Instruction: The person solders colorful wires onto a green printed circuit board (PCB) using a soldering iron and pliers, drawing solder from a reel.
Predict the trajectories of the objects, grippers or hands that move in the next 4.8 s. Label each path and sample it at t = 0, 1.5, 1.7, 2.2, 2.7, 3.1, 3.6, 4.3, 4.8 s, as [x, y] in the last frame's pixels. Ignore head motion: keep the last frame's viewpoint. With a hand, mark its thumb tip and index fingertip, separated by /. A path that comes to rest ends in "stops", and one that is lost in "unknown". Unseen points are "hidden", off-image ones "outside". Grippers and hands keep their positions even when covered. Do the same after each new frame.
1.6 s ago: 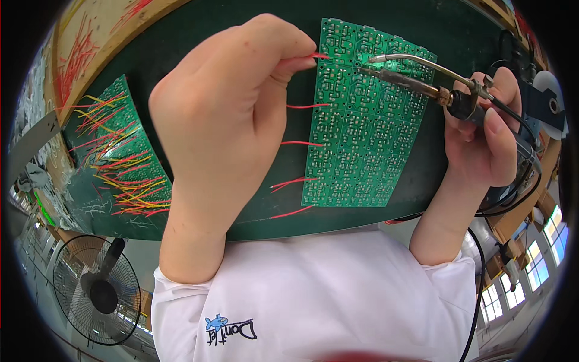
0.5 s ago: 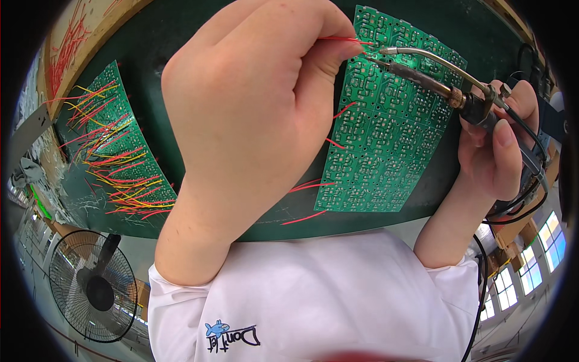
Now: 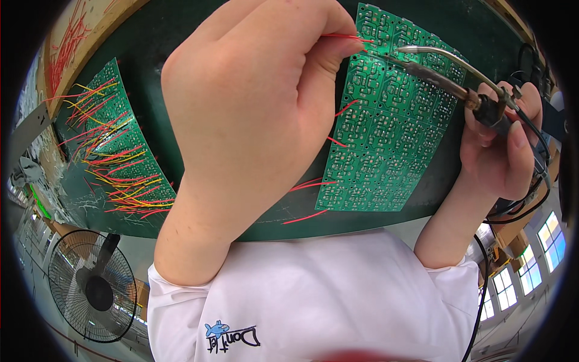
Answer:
soldering iron with solder feed tube: [479, 105] [492, 74] [491, 73] [492, 77] [488, 58] [487, 64] [488, 64] [498, 71] [494, 66]
green circuit board with a few red wires: [390, 116] [390, 116] [390, 116] [390, 116] [390, 116] [390, 116] [390, 116] [390, 116] [289, 111]
green circuit board with many red and yellow wires: [122, 143] [122, 143] [122, 143] [122, 143] [122, 143] [122, 143] [132, 129] [91, 187] [91, 187]
short red wire: [348, 37] [333, 25] [333, 25] [333, 25] [333, 25] [333, 25] [333, 25] [333, 25] [191, 60]
short red wire: [310, 186] [310, 186] [296, 195] hidden hidden hidden hidden hidden hidden
left hand: [348, 36]/[346, 30] [138, 97]/[125, 75] [287, 182]/[275, 174] [79, 80]/[82, 77] [81, 173]/[75, 178] [83, 179]/[82, 177] [136, 124]/[108, 74] [186, 199]/[155, 181] [293, 204]/[316, 183]
right hand: [511, 135]/[509, 115] [515, 91]/[512, 102] [515, 87]/[511, 99] [513, 90]/[511, 92] [511, 75]/[508, 72] [510, 78]/[508, 83] [504, 71]/[504, 83] [516, 83]/[513, 85] [517, 82]/[515, 86]

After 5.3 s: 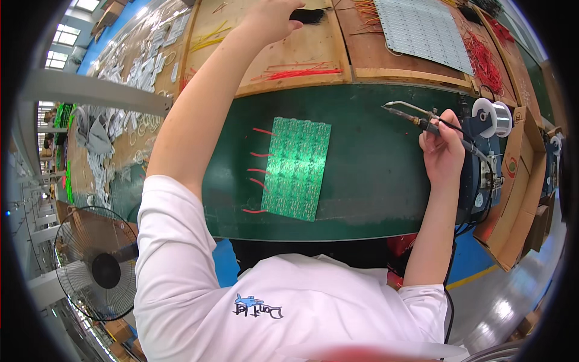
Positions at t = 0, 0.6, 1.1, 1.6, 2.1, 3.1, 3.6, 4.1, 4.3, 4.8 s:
soldering iron with solder feed tube: [425, 125] [424, 127] [430, 131] [334, 225] [323, 223] [331, 222] [326, 223] [325, 224] [320, 224] [319, 223]
bunch of black wires: hidden [293, 19] [267, 189] [254, 213] hidden hidden hidden [267, 213] stops
left hand: [298, 20]/[301, 7] [298, 11]/[299, 7] [256, 188]/[258, 187] [258, 202]/[254, 204] [262, 200]/[257, 202] [263, 201]/[257, 204] [265, 204]/[257, 204] [262, 213]/[258, 207] stops
right hand: [441, 124]/[442, 128] [442, 127]/[443, 132] [447, 136]/[442, 134] [339, 231]/[360, 217] [327, 231]/[344, 217] [335, 231]/[349, 215] [332, 231]/[347, 218] [328, 234]/[344, 219] [323, 235]/[340, 219] [322, 232]/[341, 219]

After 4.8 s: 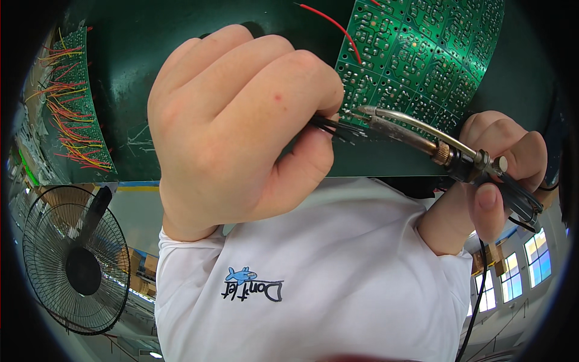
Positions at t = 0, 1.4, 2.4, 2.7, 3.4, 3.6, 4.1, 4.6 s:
soldering iron with solder feed tube: [452, 159] [497, 151] [457, 131] [460, 132] [469, 138] [467, 136] [462, 133] [481, 138]
bunch of black wires: [329, 126] [260, 122] [271, 70] [279, 74] hidden hidden hidden [290, 84]
left hand: [297, 118]/[302, 104] [325, 40]/[309, 51] [304, 36]/[307, 14] [307, 35]/[309, 18] [328, 50]/[332, 22] [326, 50]/[336, 25] [327, 53]/[335, 25] [322, 47]/[322, 20]
right hand: [477, 200]/[500, 172] [524, 188]/[529, 162] [487, 170]/[507, 149] [488, 172]/[508, 152] [499, 182]/[518, 154] [500, 177]/[516, 152] [494, 169]/[514, 147] [512, 181]/[526, 151]

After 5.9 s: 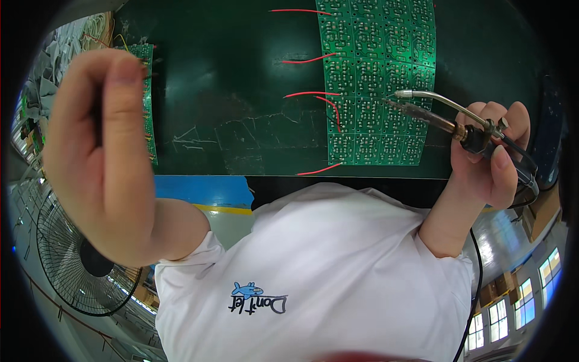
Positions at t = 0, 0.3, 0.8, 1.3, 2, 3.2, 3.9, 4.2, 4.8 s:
soldering iron with solder feed tube: [468, 136] [471, 147] [471, 147] [470, 144] [477, 138] [474, 110] [491, 108] [489, 98] [497, 70]
bunch of black wires: [98, 104] [314, 104] [343, 137] hidden hidden [362, 61] [363, 60] [132, 40] hidden
left hand: [146, 62]/[156, 61] [325, 87]/[318, 91] [344, 107]/[342, 112] [344, 107]/[346, 111] [274, 60]/[269, 70] [335, 64]/[333, 71] [334, 64]/[334, 68] outside/[215, 19] [342, 24]/[343, 22]
right hand: [498, 155]/[501, 138] [498, 164]/[507, 144] [497, 169]/[512, 142] [496, 160]/[510, 141] [509, 161]/[515, 137] [503, 127]/[516, 105] [520, 124]/[523, 99] [527, 117]/[527, 101] [525, 73]/[526, 63]

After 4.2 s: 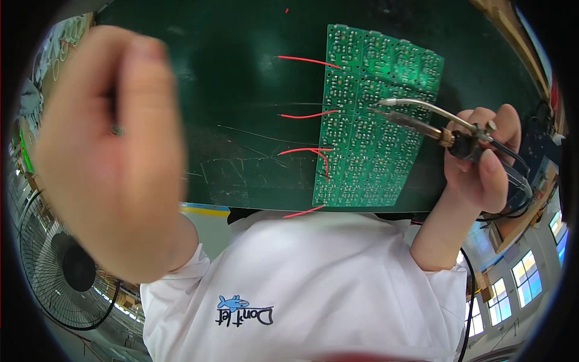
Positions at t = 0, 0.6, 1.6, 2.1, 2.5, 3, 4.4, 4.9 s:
soldering iron with solder feed tube: [456, 142] [471, 117] [457, 113] [457, 107] [471, 106] [455, 96] [462, 102] [459, 112]
bunch of black wires: [112, 91] hidden [348, 68] [312, 77] [161, 2] hidden hidden hidden
left hand: [193, 41]/[193, 67] [320, 64]/[321, 65] [311, 73]/[319, 69] [316, 61]/[317, 61] outside unknown
right hand: [491, 166]/[496, 147] [499, 128]/[505, 111] [487, 126]/[496, 109] [494, 126]/[497, 103] [503, 120]/[501, 108] [480, 100]/[481, 101] [495, 110]/[495, 110] [492, 123]/[496, 116]

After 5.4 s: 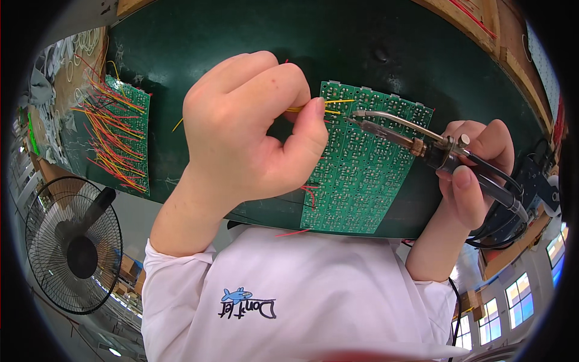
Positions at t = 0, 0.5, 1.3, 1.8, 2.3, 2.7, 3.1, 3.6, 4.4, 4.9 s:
soldering iron with solder feed tube: [428, 152] [433, 152] [430, 183] [420, 179] [429, 183] [448, 187] [448, 198] [438, 202] [439, 208] [431, 225]
bunch of yellow wires: [294, 110] [296, 109] [284, 164] [288, 168] [289, 168] [276, 150] [224, 155] [229, 152] [200, 154] [232, 175]
left hand: [304, 100]/[286, 112] [306, 99]/[289, 111] [291, 158]/[285, 161] [290, 163]/[284, 162] [290, 165]/[283, 162] [272, 148]/[266, 146] [329, 170]/[314, 176] [342, 160]/[330, 172] [307, 149]/[297, 155] [339, 192]/[319, 199]
right hand: [459, 179]/[472, 158] [465, 175]/[476, 158] [455, 200]/[474, 182] [443, 205]/[468, 181] [452, 209]/[474, 181] [475, 216]/[490, 192] [468, 218]/[483, 198] [459, 227]/[479, 205] [460, 236]/[478, 213] [447, 248]/[466, 229]

